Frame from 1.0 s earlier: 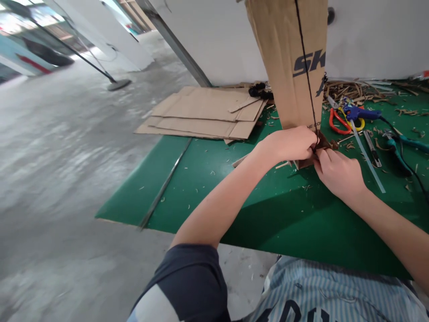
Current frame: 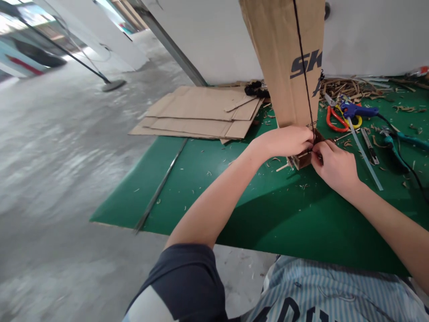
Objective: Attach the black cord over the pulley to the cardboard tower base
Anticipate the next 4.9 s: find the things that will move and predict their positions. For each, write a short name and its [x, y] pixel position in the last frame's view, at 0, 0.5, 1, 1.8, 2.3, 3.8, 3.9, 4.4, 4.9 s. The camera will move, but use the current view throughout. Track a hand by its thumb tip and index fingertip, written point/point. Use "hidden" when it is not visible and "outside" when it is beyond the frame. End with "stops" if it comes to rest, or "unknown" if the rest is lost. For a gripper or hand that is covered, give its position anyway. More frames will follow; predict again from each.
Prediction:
left hand: [309, 145]/[306, 153] [307, 144]/[308, 153] [305, 150]/[303, 156] [305, 148]/[303, 155] [305, 148]/[301, 157] [304, 136]/[303, 143] [304, 137]/[302, 144] [305, 138]/[305, 146] [303, 145]/[308, 150]
right hand: [315, 152]/[316, 154] [316, 151]/[313, 151] [315, 154]/[314, 153] [320, 157]/[317, 158] [320, 154]/[315, 154] [311, 170]/[330, 172] [315, 158]/[331, 159] [320, 154]/[322, 157] [325, 166]/[329, 170]

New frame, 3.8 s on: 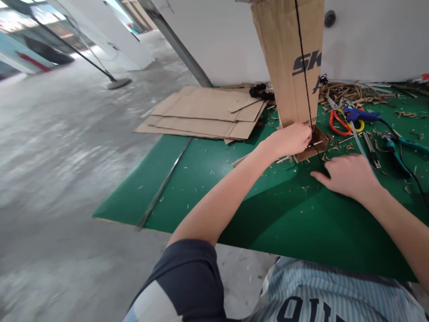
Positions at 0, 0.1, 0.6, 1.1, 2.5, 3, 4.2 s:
left hand: [307, 139]/[305, 146] [306, 140]/[305, 147] [308, 140]/[307, 148] [306, 147]/[311, 152] [307, 151]/[310, 153] [303, 152]/[310, 154] [303, 148]/[313, 155]
right hand: [313, 172]/[332, 174] [317, 161]/[333, 162] [322, 156]/[324, 160] [327, 168]/[331, 172] [311, 178]/[321, 191] [328, 155]/[331, 160] [330, 139]/[328, 143]

